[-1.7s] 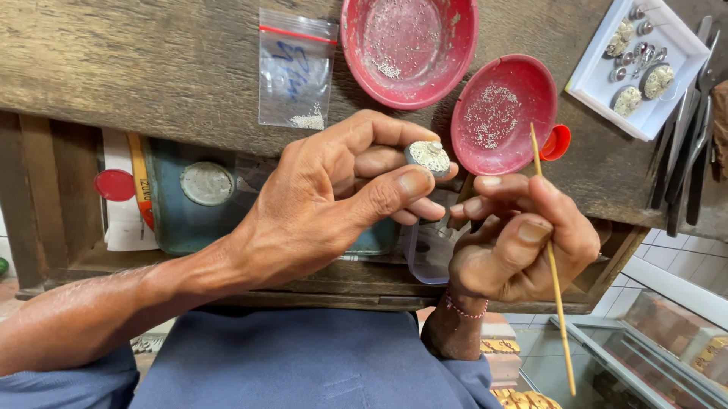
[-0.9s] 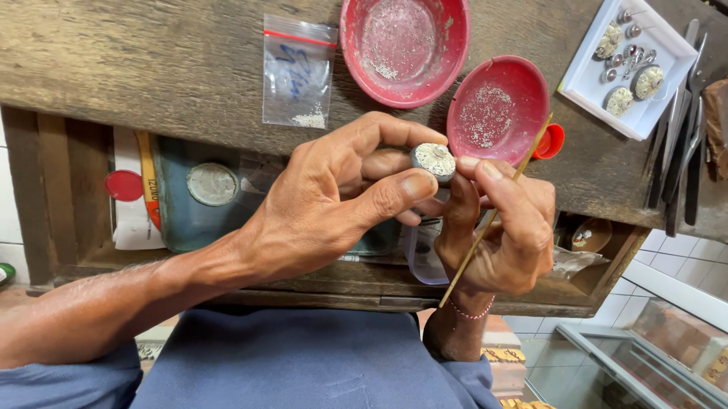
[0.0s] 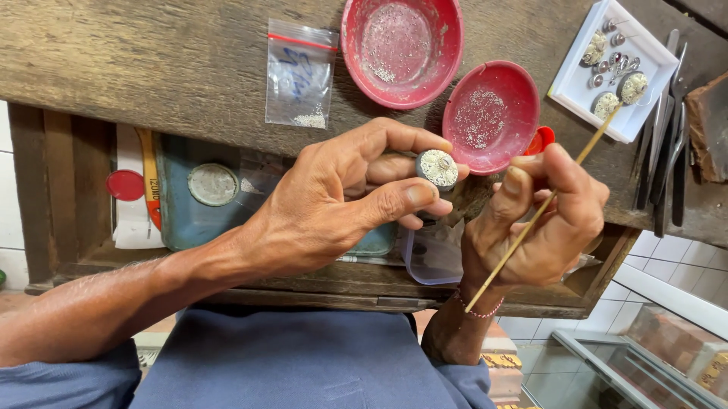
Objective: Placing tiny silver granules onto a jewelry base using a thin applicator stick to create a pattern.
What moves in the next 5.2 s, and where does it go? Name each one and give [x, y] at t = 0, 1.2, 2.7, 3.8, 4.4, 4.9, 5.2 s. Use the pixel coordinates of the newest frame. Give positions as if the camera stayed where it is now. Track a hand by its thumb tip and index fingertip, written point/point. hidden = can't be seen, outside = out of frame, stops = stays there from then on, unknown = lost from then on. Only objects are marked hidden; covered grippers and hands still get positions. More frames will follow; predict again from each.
round silver filigree jewelry base: [437, 169] [419, 161] [418, 154] [407, 178] [416, 176] [420, 175] [422, 172]
thin wooden applicator stick: [543, 208] [539, 201] [608, 236] [655, 225] [655, 213] [653, 208] [654, 195]
left hand: [428, 194]/[447, 155] [418, 188]/[427, 141] [416, 182]/[423, 136] [404, 208]/[406, 158] [416, 206]/[416, 149] [421, 205]/[419, 149] [422, 200]/[423, 147]
right hand: [525, 177]/[562, 154] [534, 170]/[554, 151] [579, 191]/[577, 172] [597, 175]/[593, 175] [605, 163]/[599, 164] [605, 158]/[597, 161] [616, 159]/[604, 163]

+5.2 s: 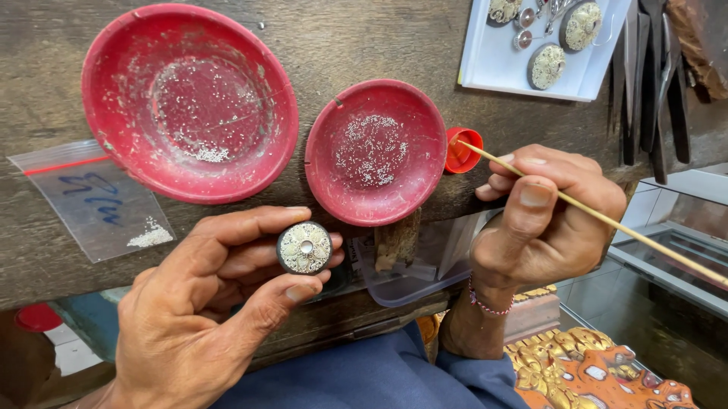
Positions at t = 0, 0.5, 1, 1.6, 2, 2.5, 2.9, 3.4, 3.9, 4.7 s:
round silver filigree jewelry base: [305, 248] [305, 240] [289, 264] [278, 267] stops
thin wooden applicator stick: [603, 218] [570, 248] [454, 335] [451, 329] [448, 333] [452, 329] [448, 331] [449, 329] [444, 334] [440, 331]
left hand: [312, 286]/[300, 213] [313, 278]/[297, 212] [297, 305]/[288, 239] [289, 303]/[277, 240] [289, 301]/[273, 241] [287, 301]/[275, 241] [289, 301]/[277, 239] [281, 297]/[276, 233] stops
right hand: [542, 179]/[538, 167] [548, 234]/[537, 210] [405, 316]/[411, 280] [398, 300]/[402, 276] [390, 303]/[397, 275] [395, 293]/[398, 276] [394, 298]/[395, 277] [395, 295]/[398, 276] [386, 305]/[395, 277] [381, 300]/[390, 273]

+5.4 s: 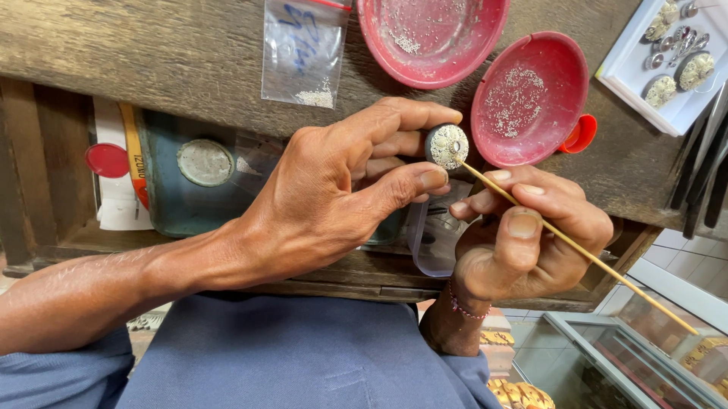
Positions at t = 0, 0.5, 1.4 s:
round silver filigree jewelry base: [447, 147] [446, 146] [461, 136]
thin wooden applicator stick: [577, 247] [575, 248] [680, 249]
left hand: [439, 180]/[456, 118] [439, 181]/[457, 118] [450, 168]/[464, 109]
right hand: [530, 211]/[531, 197] [526, 210]/[526, 197] [648, 202]/[635, 191]

